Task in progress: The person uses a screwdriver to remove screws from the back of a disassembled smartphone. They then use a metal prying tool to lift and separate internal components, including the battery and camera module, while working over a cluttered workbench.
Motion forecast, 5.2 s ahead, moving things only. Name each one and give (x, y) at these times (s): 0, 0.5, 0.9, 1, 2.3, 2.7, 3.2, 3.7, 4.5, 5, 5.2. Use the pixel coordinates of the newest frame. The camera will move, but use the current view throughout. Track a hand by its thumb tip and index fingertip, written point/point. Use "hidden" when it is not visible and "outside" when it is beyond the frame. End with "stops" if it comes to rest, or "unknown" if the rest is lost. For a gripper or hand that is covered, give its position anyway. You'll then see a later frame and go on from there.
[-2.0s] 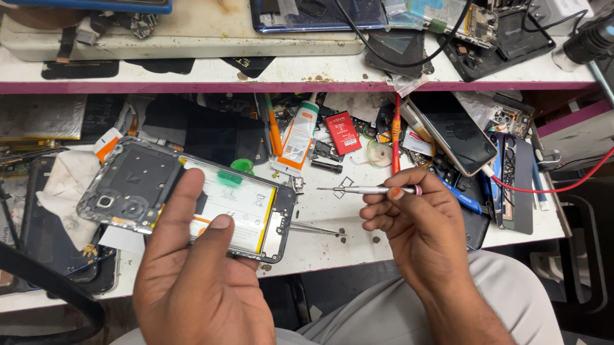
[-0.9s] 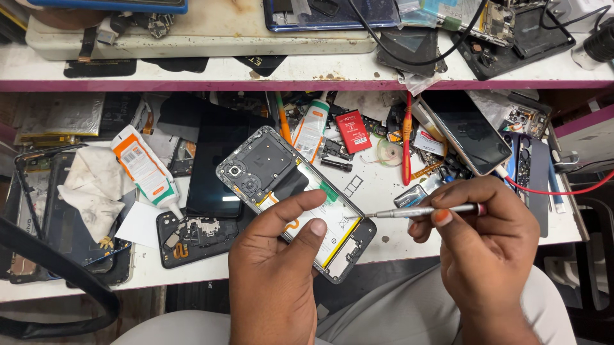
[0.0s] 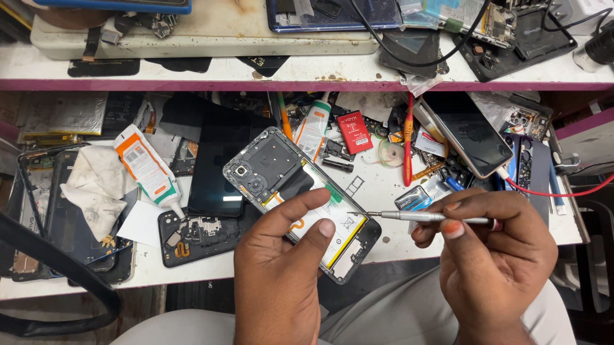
opened smartphone with white battery: (302, 205) (291, 195) (287, 194) (285, 194) (336, 210) (286, 199) (240, 199) (241, 201) (238, 201) (296, 212) (308, 213)
silver precision screwdriver with red cap: (432, 218) (430, 233) (429, 232) (428, 235) (511, 203) (416, 175) (393, 174) (368, 172) (372, 175) (411, 192) (410, 204)
left hand: (330, 225)/(325, 190) (316, 218)/(310, 191) (313, 217)/(309, 191) (313, 216)/(308, 190) (339, 229)/(349, 220) (289, 210)/(300, 200) (238, 200)/(259, 192) (238, 204)/(257, 197) (252, 199)/(259, 190) (303, 203)/(314, 201) (317, 211)/(331, 206)
right hand: (452, 220)/(459, 217) (451, 235)/(465, 235) (448, 233)/(461, 235) (444, 233)/(456, 234) (541, 221)/(543, 223) (430, 183)/(428, 173) (399, 179)/(398, 173) (380, 182)/(380, 175) (384, 182)/(383, 174) (431, 199)/(433, 190) (434, 212)/(437, 205)

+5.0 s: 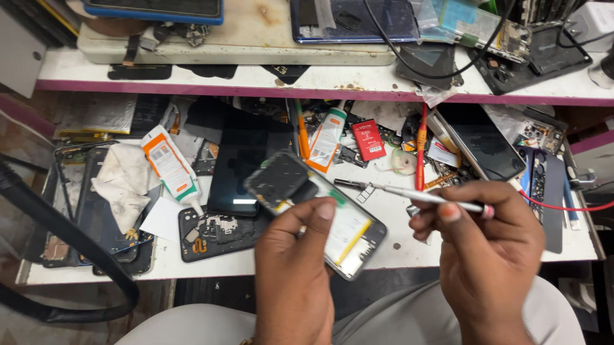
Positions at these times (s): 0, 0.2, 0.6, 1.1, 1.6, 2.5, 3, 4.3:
opened smartphone with white battery: (316, 213) (328, 214) (325, 211) (349, 218) (363, 224) (364, 225) (366, 227) (378, 239)
silver precision screwdriver with red cap: (429, 198) (427, 209) (422, 215) (458, 227) (483, 226) (479, 221) (477, 217) (489, 217)
left hand: (324, 205)/(333, 203) (337, 212)/(350, 209) (335, 211)/(347, 204) (369, 232)/(374, 225) (386, 237)/(387, 232) (389, 241)/(390, 232) (394, 245)/(392, 235) (410, 262)/(408, 257)
right hand: (449, 205)/(451, 197) (452, 218)/(454, 211) (444, 225)/(448, 215) (433, 230)/(546, 176) (449, 227)/(585, 182) (460, 227)/(564, 180) (471, 218)/(550, 178) (476, 216)/(570, 181)

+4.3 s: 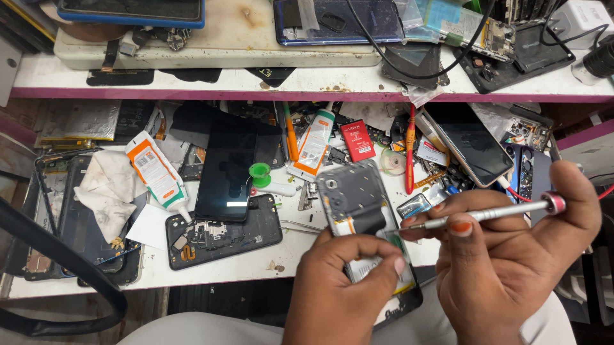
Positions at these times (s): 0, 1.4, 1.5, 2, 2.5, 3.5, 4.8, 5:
opened smartphone with white battery: (366, 241) (386, 278) (388, 278) (388, 280) (387, 279) (354, 232) (365, 240) (388, 262)
silver precision screwdriver with red cap: (473, 217) (442, 218) (443, 215) (446, 212) (435, 212) (470, 218) (468, 229) (501, 218)
left hand: (399, 263)/(396, 259) (404, 303)/(408, 293) (404, 302)/(406, 294) (403, 306)/(407, 297) (405, 301)/(408, 294) (388, 250)/(381, 237) (410, 271)/(393, 238) (422, 293)/(415, 262)
right hand: (460, 216)/(551, 179) (424, 226)/(466, 195) (427, 218)/(467, 192) (425, 215)/(467, 186) (413, 220)/(452, 178) (453, 218)/(535, 183) (447, 239)/(541, 191) (473, 216)/(582, 186)

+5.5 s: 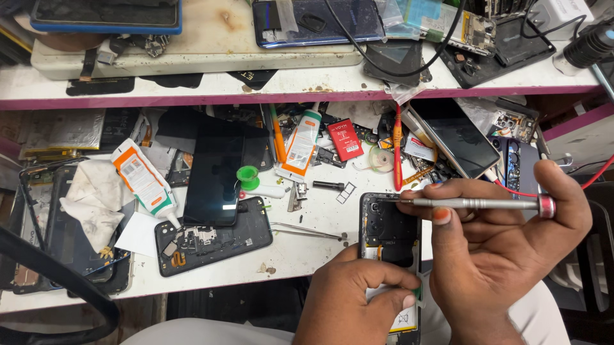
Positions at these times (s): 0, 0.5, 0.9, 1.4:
silver precision screwdriver with red cap: (470, 203) (460, 204) (449, 205) (449, 196)
left hand: (408, 303)/(412, 285) (403, 301)/(409, 285) (397, 295)/(404, 283) (398, 294)/(405, 283)
right hand: (445, 204)/(529, 183) (433, 207)/(518, 181) (441, 204)/(487, 186) (439, 199)/(478, 177)

